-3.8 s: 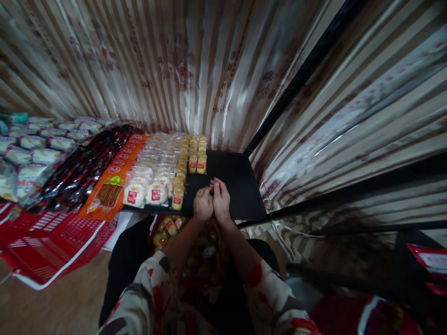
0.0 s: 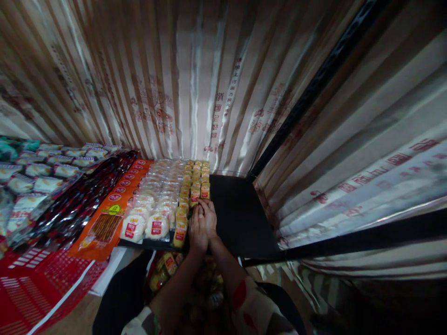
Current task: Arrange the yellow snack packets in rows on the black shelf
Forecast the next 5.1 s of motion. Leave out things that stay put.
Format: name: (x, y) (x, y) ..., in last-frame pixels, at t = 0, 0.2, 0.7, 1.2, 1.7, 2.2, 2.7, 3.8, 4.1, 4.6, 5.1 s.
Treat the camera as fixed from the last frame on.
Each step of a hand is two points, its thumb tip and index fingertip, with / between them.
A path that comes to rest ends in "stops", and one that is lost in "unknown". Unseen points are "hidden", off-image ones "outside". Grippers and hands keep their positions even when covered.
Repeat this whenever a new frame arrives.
yellow snack packet with red label: hidden hidden hidden hidden hidden (208, 287) (217, 256) (208, 199) (206, 197) stops
left hand: (202, 215)/(201, 205) (200, 219)/(201, 211) (206, 282)/(213, 278) (169, 300)/(170, 281) (170, 306)/(174, 289) (197, 292)/(205, 271) (209, 264)/(213, 239) (210, 211)/(210, 201) (211, 215)/(209, 202) (211, 217)/(210, 205) (209, 217)/(209, 207)
right hand: (201, 209)/(196, 200) (204, 214)/(199, 204) (211, 278)/(201, 268) (189, 301)/(182, 290) (190, 294)/(185, 280) (214, 282)/(210, 280) (226, 264)/(220, 250) (211, 207)/(210, 201) (210, 206)/(209, 201) (209, 207)/(210, 196) (211, 209)/(212, 198)

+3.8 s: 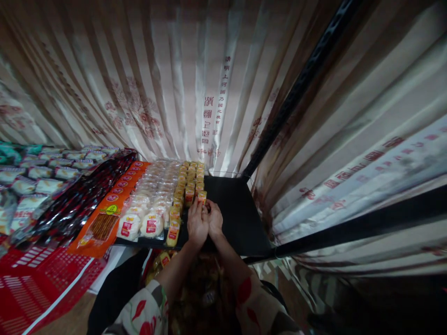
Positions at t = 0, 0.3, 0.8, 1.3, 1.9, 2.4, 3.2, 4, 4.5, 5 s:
yellow snack packet with red label: hidden hidden hidden hidden hidden hidden (186, 272) (196, 215) (191, 203) (190, 202)
left hand: (203, 211)/(203, 201) (204, 214)/(202, 202) (204, 216)/(203, 205) (202, 216)/(202, 207) (183, 272)/(191, 264) (162, 305)/(164, 293) (175, 290)/(183, 277) (197, 248)/(199, 231) (195, 225)/(191, 211) (193, 223)/(193, 211)
right hand: (205, 207)/(204, 201) (203, 206)/(203, 201) (203, 207)/(204, 196) (205, 209)/(206, 198) (192, 265)/(185, 255) (181, 291)/(178, 282) (187, 293)/(184, 278) (197, 225)/(198, 220) (193, 211)/(193, 205) (194, 214)/(191, 203)

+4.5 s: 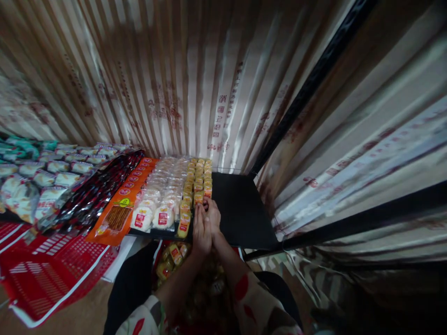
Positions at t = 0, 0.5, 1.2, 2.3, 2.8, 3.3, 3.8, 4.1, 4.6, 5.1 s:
left hand: (205, 219)/(201, 206) (203, 216)/(202, 206) (204, 220)/(203, 209) (208, 212)/(204, 201) (211, 212)/(207, 200) (212, 209)/(207, 197) (211, 208)/(206, 196) stops
right hand: (203, 205)/(202, 200) (203, 209)/(200, 198) (209, 200)/(210, 195) (216, 182)/(217, 175) (202, 161)/(199, 162) (202, 161)/(199, 163) (204, 157)/(201, 160) (205, 157)/(202, 160) (202, 161)/(199, 158) (205, 170)/(202, 166)

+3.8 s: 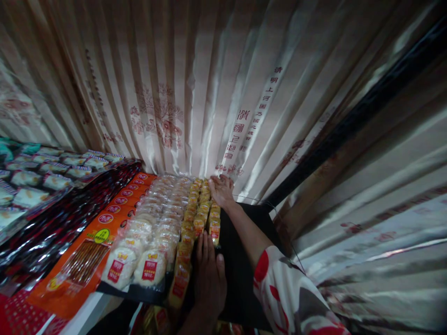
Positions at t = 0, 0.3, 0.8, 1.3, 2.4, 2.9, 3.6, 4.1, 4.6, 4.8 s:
right hand: (210, 181)/(206, 183) (211, 181)/(206, 183) (206, 185)/(203, 181) (210, 197)/(206, 191) (210, 205)/(209, 203) (205, 204)/(203, 201) (205, 213)/(203, 212) stops

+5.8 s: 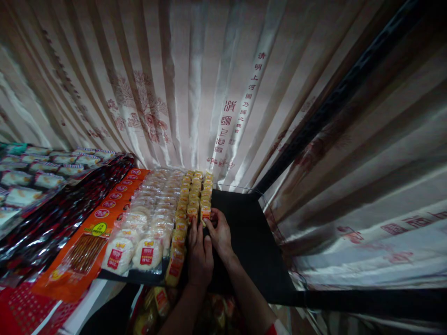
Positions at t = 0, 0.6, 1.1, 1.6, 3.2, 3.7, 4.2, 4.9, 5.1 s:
right hand: (207, 218)/(210, 211) (206, 215)/(209, 205) (210, 220)/(208, 216) (218, 196)/(214, 190) unknown

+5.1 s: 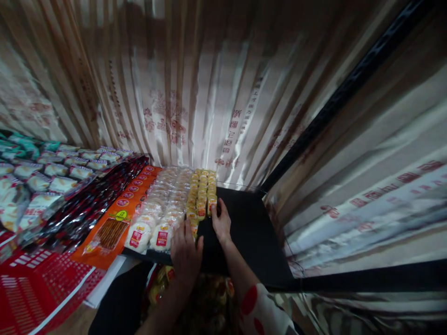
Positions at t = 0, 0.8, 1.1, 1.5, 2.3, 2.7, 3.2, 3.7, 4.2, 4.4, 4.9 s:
left hand: (199, 234)/(189, 218) (192, 198)/(190, 195) (194, 197)/(193, 195) (191, 195)/(193, 193) unknown
right hand: (214, 206)/(219, 199) (215, 206)/(218, 200) (215, 206)/(218, 200) (215, 206)/(217, 200) (217, 190)/(217, 181) (195, 175)/(194, 177) (196, 167)/(195, 168) (205, 161)/(200, 165) (232, 197)/(225, 193) (221, 216)/(216, 210) (201, 231)/(196, 221)

